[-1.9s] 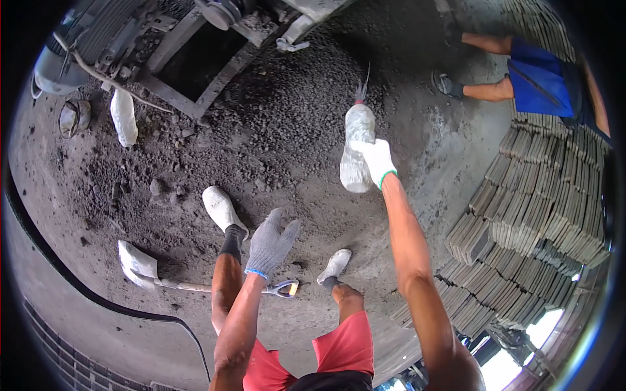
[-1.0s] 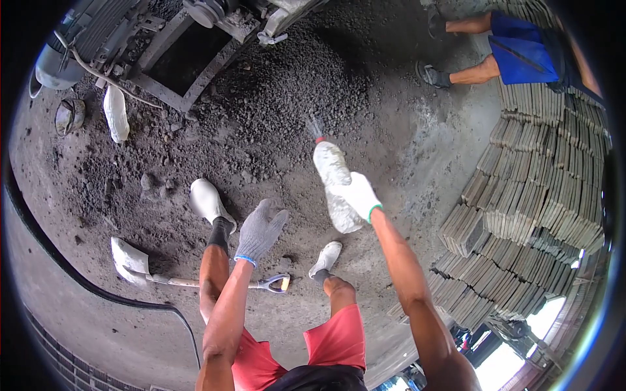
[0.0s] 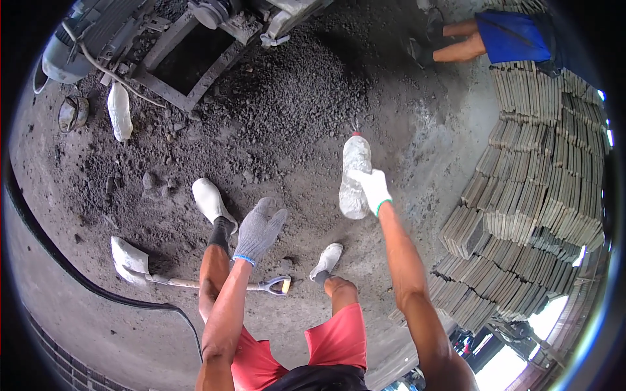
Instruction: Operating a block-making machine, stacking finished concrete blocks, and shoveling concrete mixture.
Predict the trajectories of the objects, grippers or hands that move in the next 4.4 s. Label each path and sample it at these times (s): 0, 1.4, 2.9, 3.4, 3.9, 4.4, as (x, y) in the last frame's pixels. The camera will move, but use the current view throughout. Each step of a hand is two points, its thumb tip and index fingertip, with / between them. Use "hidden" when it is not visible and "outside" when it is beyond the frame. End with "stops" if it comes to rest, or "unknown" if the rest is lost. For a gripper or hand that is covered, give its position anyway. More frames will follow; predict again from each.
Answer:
plastic bottle with red cap: (355, 176) (161, 127) stops
board with three hollow concrete blocks: hidden hidden outside outside (448, 36) (523, 131)
left hand: (285, 213)/(273, 202) (231, 197)/(222, 198) outside outside (390, 55)/(392, 58) (502, 214)/(494, 210)
right hand: (353, 175)/(357, 173) (409, 250)/(417, 244) (426, 6)/(422, 9) outside (463, 10)/(459, 12) (498, 39)/(495, 42)

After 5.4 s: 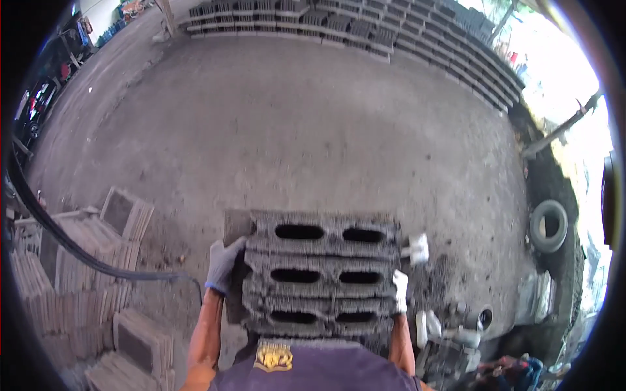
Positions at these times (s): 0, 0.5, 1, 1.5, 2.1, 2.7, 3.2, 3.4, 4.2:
board with three hollow concrete blocks: (318, 274) (334, 138) (335, 61) (338, 28) (338, 12) (335, 17) (329, 25) (326, 28) (299, 12)
left hand: (243, 239)/(243, 239) (275, 114)/(274, 118) (291, 53)/(290, 59) (302, 25)/(301, 29) (307, 16)/(306, 19) (314, 41)/(313, 40) (310, 51)/(311, 51) stops
right hand: (388, 271)/(388, 280) (391, 180)/(395, 187) (381, 99)/(383, 103) (376, 57)/(377, 59) (367, 28)/(367, 31) (351, 20)/(355, 23) (338, 24)/(342, 28) (333, 27)/(338, 30) (302, 14)/(306, 16)

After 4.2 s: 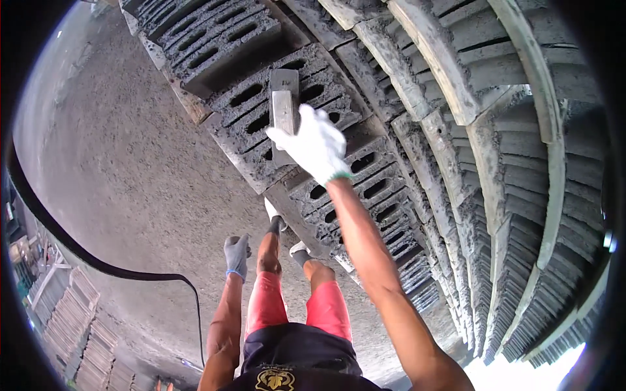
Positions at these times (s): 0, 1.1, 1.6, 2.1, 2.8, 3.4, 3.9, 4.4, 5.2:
shovel with D-grip handle: (225, 386) (225, 386) (225, 386) (225, 386) (225, 386) (225, 386) (220, 374) outside outside
left hand: (245, 235)/(243, 238) (266, 316)/(268, 315) (238, 326)/(243, 324) (234, 357)/(236, 357) (207, 376)/(207, 374) (201, 372)/(201, 371) (201, 383)/(202, 381) (209, 378)/(208, 376) outside/(220, 390)
right hand: (278, 133)/(307, 121) (377, 156)/(388, 139) (224, 248)/(228, 241) (162, 268)/(161, 265) (150, 344)/(147, 338) (184, 355)/(180, 352) (189, 345)/(189, 343) (196, 390)/(196, 390) outside

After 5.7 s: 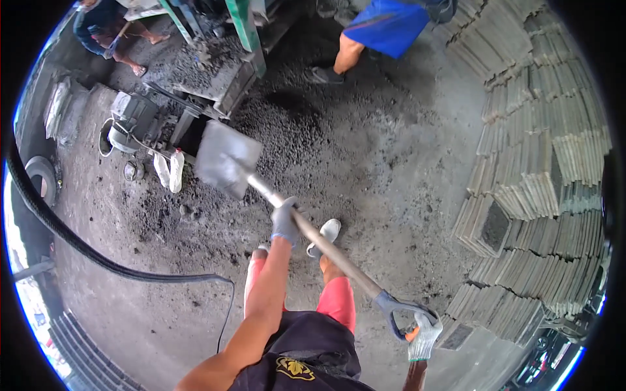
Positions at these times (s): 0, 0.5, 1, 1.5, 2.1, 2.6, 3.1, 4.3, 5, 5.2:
shovel with D-grip handle: (308, 230) (341, 175) (306, 167) (280, 191) (182, 110) (190, 101) (329, 172) (283, 179) (181, 51) (191, 78)
left hand: (298, 199)/(297, 200) (319, 191)/(318, 193) (287, 161)/(288, 164) (302, 199)/(302, 202) (189, 105)/(187, 108) (200, 100)/(198, 103) (330, 197)/(329, 200) (299, 202)/(299, 204) (176, 39)/(175, 43) (200, 65)/(201, 71)
right hand: (420, 317)/(425, 312) (421, 275)/(421, 277) (381, 234)/(383, 236) (442, 293)/(440, 294) (311, 206)/(312, 207) (340, 213)/(337, 212) (435, 297)/(437, 296) (435, 266)/(435, 263) (290, 144)/(290, 144) (335, 171)/(331, 171)

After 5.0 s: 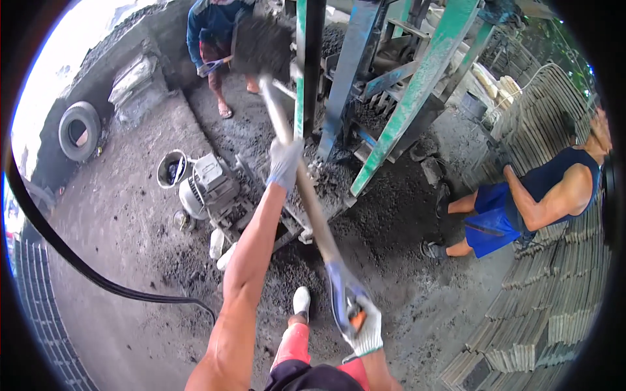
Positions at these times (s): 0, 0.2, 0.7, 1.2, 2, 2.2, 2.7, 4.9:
shovel with D-grip handle: (301, 181) (308, 226) (385, 352) (370, 342) (244, 346) (253, 353) (273, 335) (273, 335)
left hand: (294, 154)/(289, 154) (307, 199)/(305, 203) (387, 358)/(386, 362) (356, 331)/(356, 335) (260, 369)/(256, 370) (304, 367)/(304, 369) (350, 339)/(351, 340) (349, 257)/(350, 259)
right hand: (356, 303)/(356, 302) (378, 329)/(375, 328) outside (423, 377)/(424, 378) (388, 351)/(387, 345) (435, 353)/(436, 352) (441, 301)/(442, 298) (444, 192)/(440, 191)

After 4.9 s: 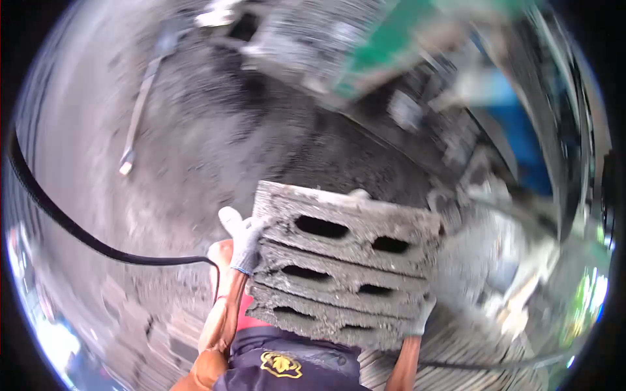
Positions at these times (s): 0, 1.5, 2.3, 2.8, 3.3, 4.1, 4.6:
board with three hollow concrete blocks: (340, 266) (61, 153) (40, 106) hidden hidden (50, 69) (53, 72)
left hand: (260, 224)/(260, 226) (41, 197)/(46, 197) (26, 139)/(28, 140) unknown
right hand: (414, 287)/(412, 280) (94, 79)/(98, 83) (59, 61)/(61, 64) unknown

